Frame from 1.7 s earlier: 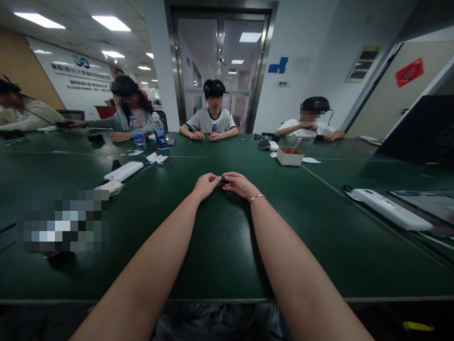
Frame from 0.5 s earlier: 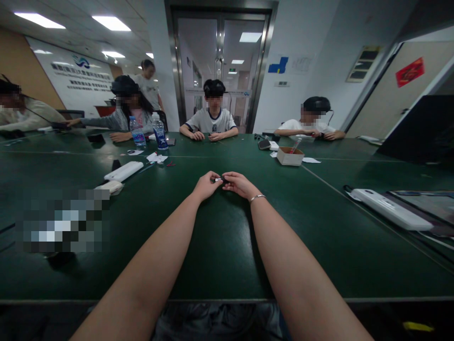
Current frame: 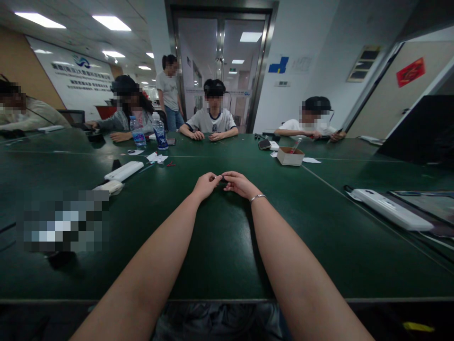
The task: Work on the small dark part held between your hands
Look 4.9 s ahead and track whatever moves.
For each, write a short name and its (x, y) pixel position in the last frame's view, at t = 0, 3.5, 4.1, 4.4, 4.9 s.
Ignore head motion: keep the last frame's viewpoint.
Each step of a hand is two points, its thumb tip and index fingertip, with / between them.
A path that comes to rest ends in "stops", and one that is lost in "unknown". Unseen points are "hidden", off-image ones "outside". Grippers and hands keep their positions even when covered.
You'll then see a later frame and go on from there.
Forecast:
small black plastic part: (224, 181) (211, 174) (216, 177) (219, 177) (221, 175)
left hand: (221, 177)/(218, 181) (216, 178)/(215, 171) stops
right hand: (224, 178)/(222, 176) (326, 177)/(322, 165) (218, 172)/(215, 175) (220, 176)/(219, 173) (222, 175)/(223, 172)

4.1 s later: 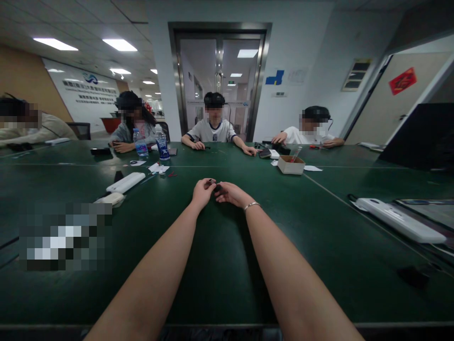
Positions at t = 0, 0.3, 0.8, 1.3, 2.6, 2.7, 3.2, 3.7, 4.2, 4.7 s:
left hand: (215, 185)/(216, 182) (218, 187)/(218, 183) (220, 188)/(218, 184) (218, 184)/(217, 186) (220, 188)/(219, 184) (220, 188)/(218, 184) (219, 184)/(217, 187) (218, 189)/(217, 186) (217, 184)/(215, 191) (216, 182)/(214, 190)

